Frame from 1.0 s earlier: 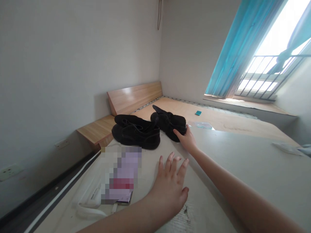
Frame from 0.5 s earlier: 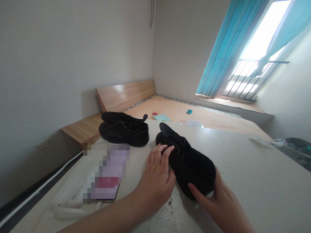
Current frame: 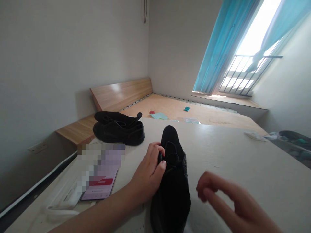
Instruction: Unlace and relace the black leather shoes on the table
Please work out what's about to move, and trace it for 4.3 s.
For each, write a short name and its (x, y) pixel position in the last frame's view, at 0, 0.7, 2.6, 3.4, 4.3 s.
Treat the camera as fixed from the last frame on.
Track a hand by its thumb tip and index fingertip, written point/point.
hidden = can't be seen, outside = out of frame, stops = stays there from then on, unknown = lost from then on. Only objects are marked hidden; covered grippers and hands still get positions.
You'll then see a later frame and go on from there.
black leather shoe: (171, 184) (172, 189) (174, 194) (171, 194) (165, 194)
black insole: (171, 142) (166, 142) (220, 189) (198, 181) (186, 213)
left hand: (161, 161)/(164, 157) (160, 154)/(163, 158) (174, 175)/(177, 155) (170, 146)/(174, 140) (167, 155)/(175, 156)
right hand: (199, 186)/(198, 197) (181, 148)/(177, 156) (206, 159)/(199, 163) (196, 189)/(201, 196) (181, 190)/(186, 204)

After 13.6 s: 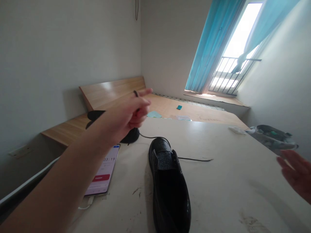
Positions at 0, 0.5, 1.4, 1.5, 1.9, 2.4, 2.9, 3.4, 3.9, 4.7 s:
black leather shoe: (169, 183) (172, 186) (170, 179) (170, 179) (171, 179) (168, 177) (164, 166) (168, 169) (168, 169) (171, 177)
black shoelace: (163, 138) (177, 154) (149, 139) (149, 139) (149, 138) (151, 138) (156, 135) (163, 131) (157, 123) (176, 124)
left hand: (149, 103)/(155, 97) (172, 155)/(171, 156) (176, 155)/(175, 155) (176, 155)/(174, 155) (175, 154)/(174, 156) (176, 143)/(174, 145) (148, 95)/(150, 104) (158, 97)/(167, 107) (142, 103)/(148, 103) (183, 132)/(184, 132)

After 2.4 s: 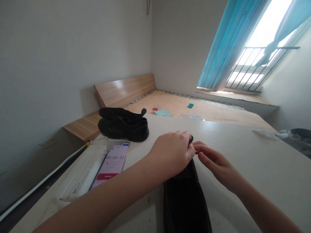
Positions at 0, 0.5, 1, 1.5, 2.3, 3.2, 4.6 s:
black leather shoe: (185, 191) (188, 187) (188, 185) (187, 185) (186, 187) stops
black shoelace: (164, 141) (175, 144) (181, 136) (171, 124) (193, 125) (187, 135) (180, 138)
left hand: (192, 147)/(189, 149) (163, 89)/(167, 100) (175, 91)/(187, 104) (154, 100)/(160, 100) (206, 137)/(206, 136) (184, 157)/(184, 143) (152, 156)/(151, 154)
right hand: (196, 153)/(191, 155) (180, 139)/(179, 157) (168, 140)/(167, 139) (178, 137)/(186, 157) (176, 133)/(172, 136) (186, 126)/(185, 131) (188, 135)/(180, 132)

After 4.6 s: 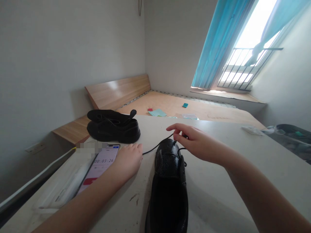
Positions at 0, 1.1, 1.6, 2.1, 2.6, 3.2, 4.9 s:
black shoelace: (168, 138) (156, 144) (157, 148) (157, 144) (159, 145) (159, 147) (196, 152)
left hand: (141, 157)/(141, 155) (153, 146)/(153, 151) (152, 156)/(148, 163) (152, 156)/(154, 158) (156, 154)/(155, 157) (161, 151)/(160, 159) (170, 184)/(175, 176)
right hand: (174, 135)/(167, 132) (161, 140)/(163, 148) (164, 159)/(166, 161) (162, 150)/(163, 158) (166, 154)/(165, 158) (162, 147)/(161, 152) (217, 137)/(210, 141)

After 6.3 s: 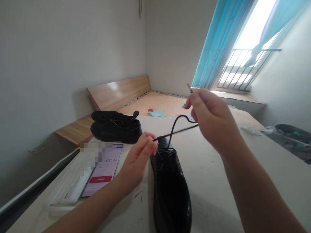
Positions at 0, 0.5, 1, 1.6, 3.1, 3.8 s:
black shoelace: (176, 131) (160, 148) (169, 150) (165, 150) (163, 151) (162, 151)
left hand: (154, 139)/(155, 156) (121, 127)/(118, 119) (150, 149)/(151, 155) (155, 153)/(151, 162) (151, 155)/(155, 157) (154, 158)/(154, 160)
right hand: (189, 96)/(188, 109) (191, 143)/(190, 149) (183, 158)/(190, 167) (183, 157)/(172, 151) (182, 162)/(174, 155) (178, 156)/(176, 159)

